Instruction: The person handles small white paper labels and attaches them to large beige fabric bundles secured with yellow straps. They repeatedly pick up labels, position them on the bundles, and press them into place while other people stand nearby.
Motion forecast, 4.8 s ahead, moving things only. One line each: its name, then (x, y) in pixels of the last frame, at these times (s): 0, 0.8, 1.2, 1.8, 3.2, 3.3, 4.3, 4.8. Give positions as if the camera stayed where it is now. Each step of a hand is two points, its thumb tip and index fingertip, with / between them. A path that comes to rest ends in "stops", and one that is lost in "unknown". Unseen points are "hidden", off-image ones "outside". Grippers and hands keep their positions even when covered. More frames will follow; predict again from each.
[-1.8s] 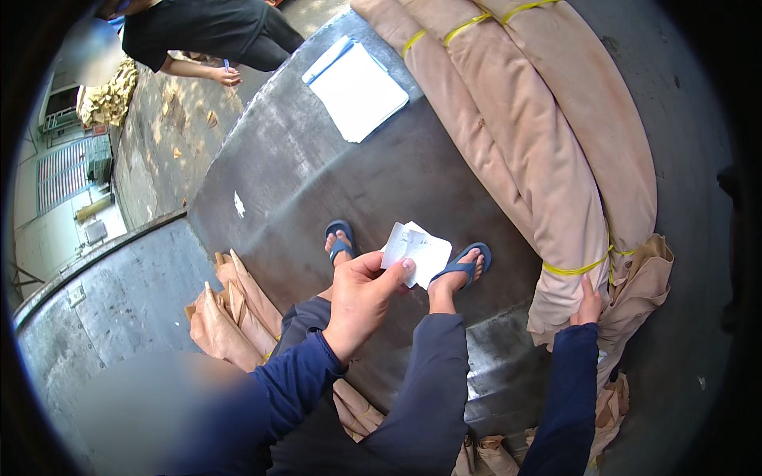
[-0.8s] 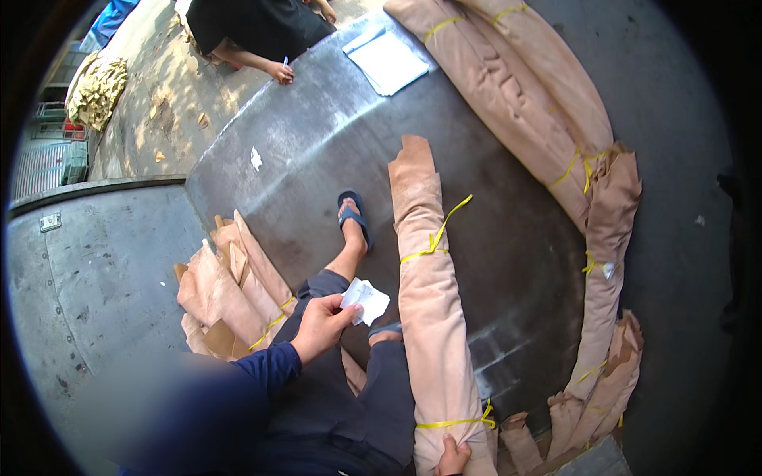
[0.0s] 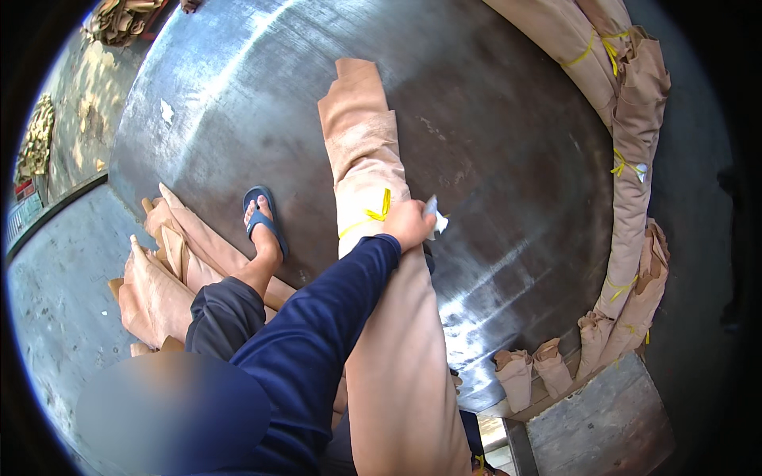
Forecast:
stack of white paper labels: (435, 218) (98, 137) (160, 162) (315, 172) (337, 184) (326, 182) hidden hidden
single white paper label: hidden hidden hidden hidden (354, 168) (360, 168) (377, 164) (380, 168)
beige bundle with yellow straps: (393, 303) (288, 151) (291, 140) stops
left hand: (430, 209)/(421, 209) (98, 143)/(107, 139) (152, 173)/(164, 167) (285, 187)/(313, 179) (324, 176)/(329, 189) (322, 178)/(320, 190) (373, 161)/(372, 144) (384, 172)/(388, 159)
right hand: outside (451, 321)/(447, 315) (178, 189)/(198, 179) (337, 171)/(330, 180) (366, 173)/(362, 180) (370, 173)/(366, 180) (387, 175)/(395, 179) (386, 180)/(383, 183)

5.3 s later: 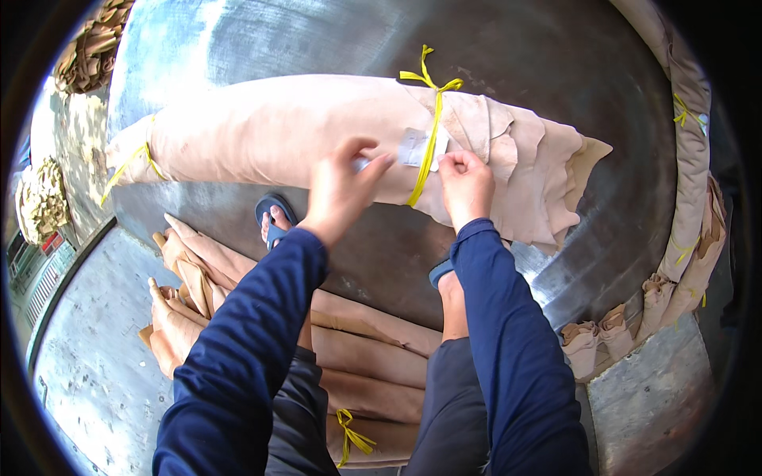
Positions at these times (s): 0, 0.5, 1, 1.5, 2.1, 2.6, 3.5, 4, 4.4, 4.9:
stack of white paper labels: (361, 163) hidden hidden hidden (254, 189) (170, 258) hidden hidden hidden hidden
single white paper label: (421, 149) (425, 149) (436, 144) (436, 125) (445, 134) (190, 77) (176, 71) stops
beige bundle with yellow straps: (298, 129) (298, 129) (298, 129) (298, 129) (269, 131) (146, 93) (137, 85) stops
left hand: (385, 156)/(374, 146) (414, 142)/(410, 130) (416, 120)/(412, 118) (402, 114)/(389, 111) (248, 160)/(248, 169) (165, 224)/(177, 226) unknown
right hand: (444, 159)/(447, 164) (442, 147)/(459, 139) (452, 133)/(458, 137) (467, 120)/(473, 119) (514, 187)/(518, 195) (271, 126)/(294, 137) unknown

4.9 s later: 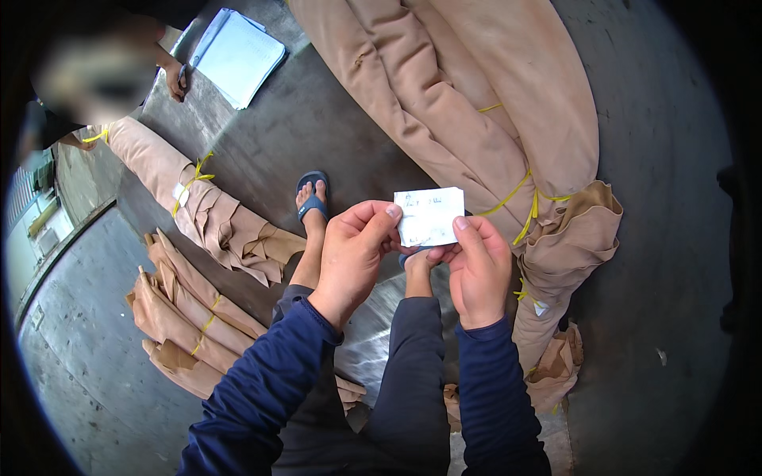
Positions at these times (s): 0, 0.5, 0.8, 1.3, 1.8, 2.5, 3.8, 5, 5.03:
stack of white paper labels: (429, 217) (335, 303) (334, 341) (316, 330) (299, 326) (302, 322) (303, 319) (489, 157) (494, 152)
thick beige bundle with yellow straps: (538, 77) (538, 77) (538, 77) (493, 15) (458, 54) (463, 88) (447, 88) (466, 91) (466, 91)
left hand: (393, 207)/(405, 213) (326, 315)/(322, 324) (319, 351)/(318, 351) (299, 341)/(297, 340) (280, 337)/(277, 333) (285, 333)/(282, 330) (288, 330)/(287, 325) (467, 159)/(465, 166) (477, 151)/(474, 157)
right hand: (464, 218)/(451, 227) (463, 202)/(463, 206) (555, 136)/(584, 124) (557, 112)/(585, 109) (477, 144)/(501, 143) (499, 306)/(499, 310) (453, 210)/(470, 188) (480, 181)/(474, 207) (479, 183)/(473, 209)

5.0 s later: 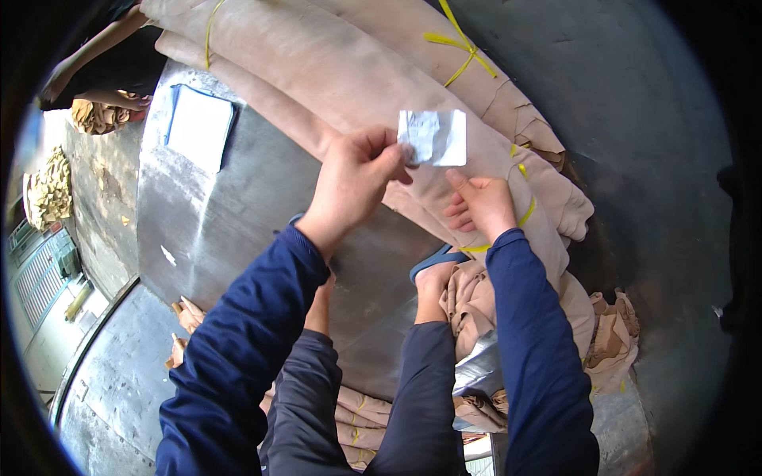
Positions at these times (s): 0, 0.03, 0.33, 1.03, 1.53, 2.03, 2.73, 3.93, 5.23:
stack of white paper labels: (432, 138) (437, 129) (442, 107) stops
left hand: (404, 150)/(409, 159) (412, 136)/(417, 145) (424, 108)/(429, 116) (421, 111)/(427, 117) (422, 111)/(427, 119) (416, 109)/(427, 115) (408, 108)/(425, 116) stops

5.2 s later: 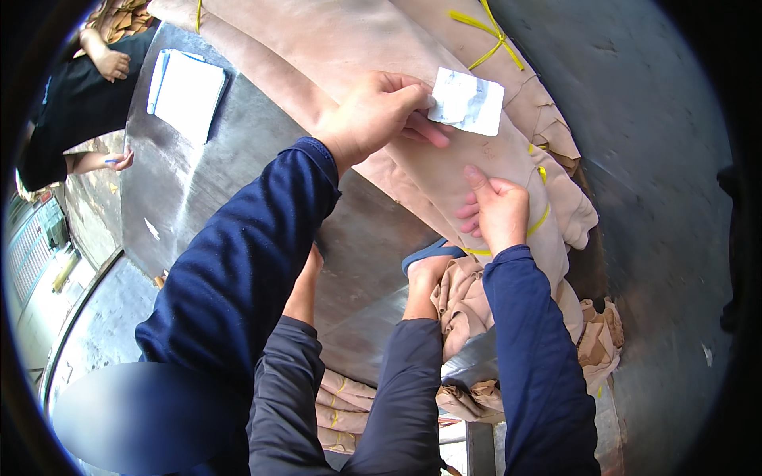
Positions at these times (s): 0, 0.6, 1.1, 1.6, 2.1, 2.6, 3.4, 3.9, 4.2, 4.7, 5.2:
stack of white paper labels: (466, 101) (466, 102) (458, 111) (426, 118) (279, 155) (269, 202) (258, 305) (263, 280) (218, 283) (200, 285) (206, 283)
thick beige bundle with yellow straps: (357, 50) (357, 50) (357, 50) (342, 55) (316, 102) (283, 160) (370, 288) (366, 312) stops
left hand: (426, 97)/(442, 107) (425, 97)/(442, 107) (416, 99)/(429, 109) (391, 122)/(408, 128) (296, 148)/(306, 141) (307, 228)/(321, 221) (254, 320)/(265, 314) (227, 294)/(250, 296) (199, 297)/(224, 295) (178, 300)/(199, 295) (183, 301)/(205, 293)
right hand: (468, 165)/(470, 200) (467, 166)/(470, 201) (466, 170)/(466, 200) (472, 89)/(471, 109) (402, 161)/(428, 158) (378, 256)/(419, 265) (468, 348)/(476, 354) (432, 312)/(382, 260) (224, 279)/(234, 287) (221, 285)/(222, 283) (229, 285)/(231, 283)

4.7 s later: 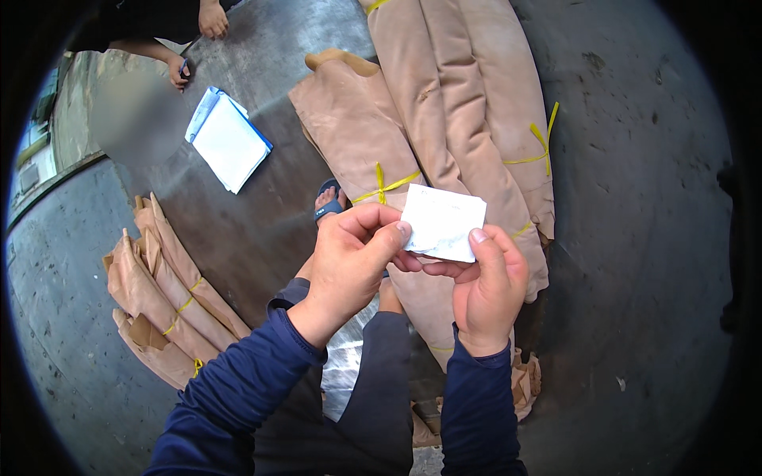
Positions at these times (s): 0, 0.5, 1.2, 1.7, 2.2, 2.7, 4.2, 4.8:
stack of white paper labels: (443, 223) (448, 223) (449, 237) (454, 242) (461, 245) (460, 240) (426, 289) (404, 255)
creased beige bundle with yellow straps: (446, 101) (446, 101) (446, 101) (446, 101) (446, 101) (446, 101) (442, 139) (429, 103)
left hand: (402, 224)/(414, 227) (404, 226)/(419, 228) (429, 241)/(432, 243) (429, 248)/(435, 249) (425, 246)/(434, 248) (421, 243)/(432, 246) (414, 294)/(414, 298) (390, 256)/(391, 259)
right hand: (484, 229)/(457, 227) (488, 231)/(464, 230) (488, 244)/(464, 243) (481, 254)/(464, 247) (487, 255)/(469, 254) (486, 253)/(468, 251) (490, 236)/(504, 236) (496, 244)/(493, 251)

